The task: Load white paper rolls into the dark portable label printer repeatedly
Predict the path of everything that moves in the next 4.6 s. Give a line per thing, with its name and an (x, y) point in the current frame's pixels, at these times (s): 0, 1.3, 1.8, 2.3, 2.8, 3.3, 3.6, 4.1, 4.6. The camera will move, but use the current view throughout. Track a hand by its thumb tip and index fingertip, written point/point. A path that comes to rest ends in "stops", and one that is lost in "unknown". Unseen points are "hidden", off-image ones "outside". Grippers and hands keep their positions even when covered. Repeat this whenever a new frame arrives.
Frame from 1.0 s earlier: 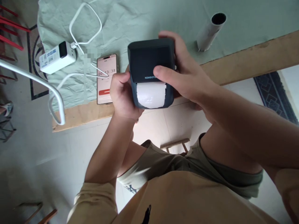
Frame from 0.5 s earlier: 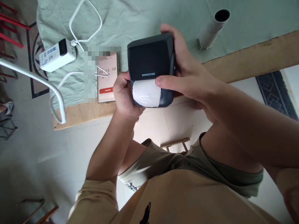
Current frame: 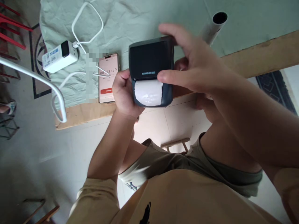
dark portable label printer: (151, 73) (154, 73) (154, 72) (153, 74) (154, 74) (154, 77) (157, 77) (152, 75) (156, 76)
white paper roll with narrow core: (148, 93) (231, 22) (183, 49) (181, 57) stops
white paper roll with wide core: (214, 27) (214, 27) (214, 27) (212, 31) (216, 21) (156, 52) (156, 62) (152, 72) (156, 73)
right hand: (156, 75)/(158, 30) outside/(189, 16) (180, 63)/(175, 41) (207, 27)/outside (226, 7)/(217, 0) (159, 72)/(156, 36) (161, 68)/(158, 57) (156, 85)/(155, 82) (177, 39)/(173, 22)

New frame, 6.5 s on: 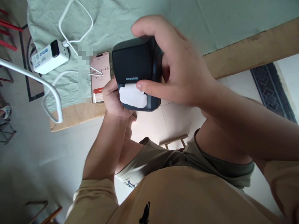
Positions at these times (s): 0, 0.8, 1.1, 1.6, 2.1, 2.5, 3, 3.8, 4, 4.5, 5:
dark portable label printer: (137, 75) (149, 74) (150, 75) (147, 73) (136, 67) (134, 68) (138, 68) (139, 70) (145, 70) stops
white paper roll with narrow core: (171, 42) (171, 42) (171, 42) (171, 42) (171, 42) (171, 42) (164, 40) (188, 2) (151, 25) (142, 65) (146, 73)
white paper roll with wide core: (133, 95) (151, 68) (151, 71) (173, 43) (203, 4) (201, 18) stops
right hand: (142, 86)/(132, 37) (146, 47)/(142, 50) (156, 76)/(154, 66) unknown

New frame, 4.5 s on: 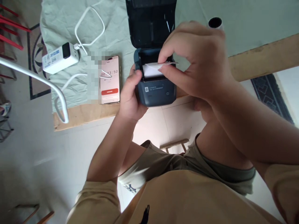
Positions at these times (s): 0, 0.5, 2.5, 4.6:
dark portable label printer: (155, 77) (156, 76) (151, 72) (160, 76)
white paper roll with narrow core: (155, 70) (157, 78) (151, 88) (206, 41)
left hand: (137, 67)/(151, 64) (152, 84)/(150, 66) (127, 68)/(145, 67) (146, 73)/(153, 64)
right hand: (164, 66)/(159, 68) (180, 35)/outside (155, 70)/(158, 34) (207, 47)/(211, 11)

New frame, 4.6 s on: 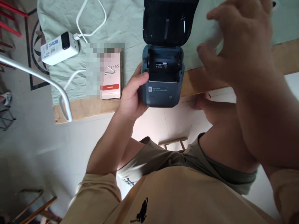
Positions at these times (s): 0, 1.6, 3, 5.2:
dark portable label printer: (163, 75) (163, 75) (156, 73) (160, 80)
white paper roll with narrow core: (214, 39) (262, 25) stops
white paper roll with wide core: hidden (183, 52) (157, 70) (158, 102)
left hand: (148, 70)/(156, 61) (150, 71)/(158, 60) (145, 69)/(153, 73) (146, 77)/(155, 77)
right hand: (215, 45)/(223, 5) (178, 73)/(185, 25) (163, 93)/(161, 79) (164, 85)/(164, 55)

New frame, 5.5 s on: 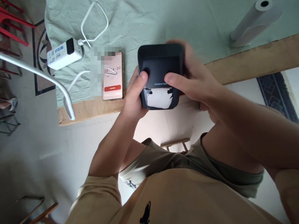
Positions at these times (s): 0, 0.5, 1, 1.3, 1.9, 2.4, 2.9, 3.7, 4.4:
dark portable label printer: (160, 77) (158, 78) (159, 68) (164, 72) (166, 75) (161, 73) (162, 73) (162, 72) (163, 75)
white paper roll with narrow core: (253, 23) (253, 23) (253, 23) (253, 23) (253, 23) (253, 23) (253, 23) outside (170, 55)
white paper roll with wide core: (159, 98) (154, 97) (158, 70) (165, 66) (168, 70) (223, 16) (195, 51) stops
left hand: (143, 70)/(155, 71) (137, 78)/(143, 76) (139, 65)/(150, 68) (148, 68)/(157, 61) (153, 71)/(158, 59) (142, 68)/(154, 65) (144, 69)/(153, 64) (145, 68)/(155, 66) (150, 70)/(155, 62)
right hand: (165, 76)/(164, 46) (164, 87)/(165, 40) (172, 38)/(184, 19) (178, 31)/(180, 37) (174, 73)/(166, 54) (205, 28)/(208, 19) (213, 41)/outside (275, 6)/outside (173, 67)/(164, 40)

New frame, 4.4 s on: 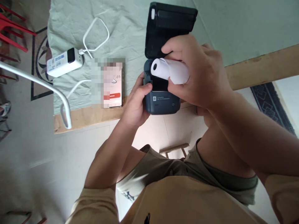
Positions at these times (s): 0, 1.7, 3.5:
white paper roll with narrow core: (170, 70) (158, 107) (166, 84)
left hand: (150, 82)/(155, 73) (145, 84)/(153, 80) (145, 79)/(157, 77)
right hand: (172, 78)/(163, 55) (163, 93)/(164, 51) (181, 59)/(191, 32)

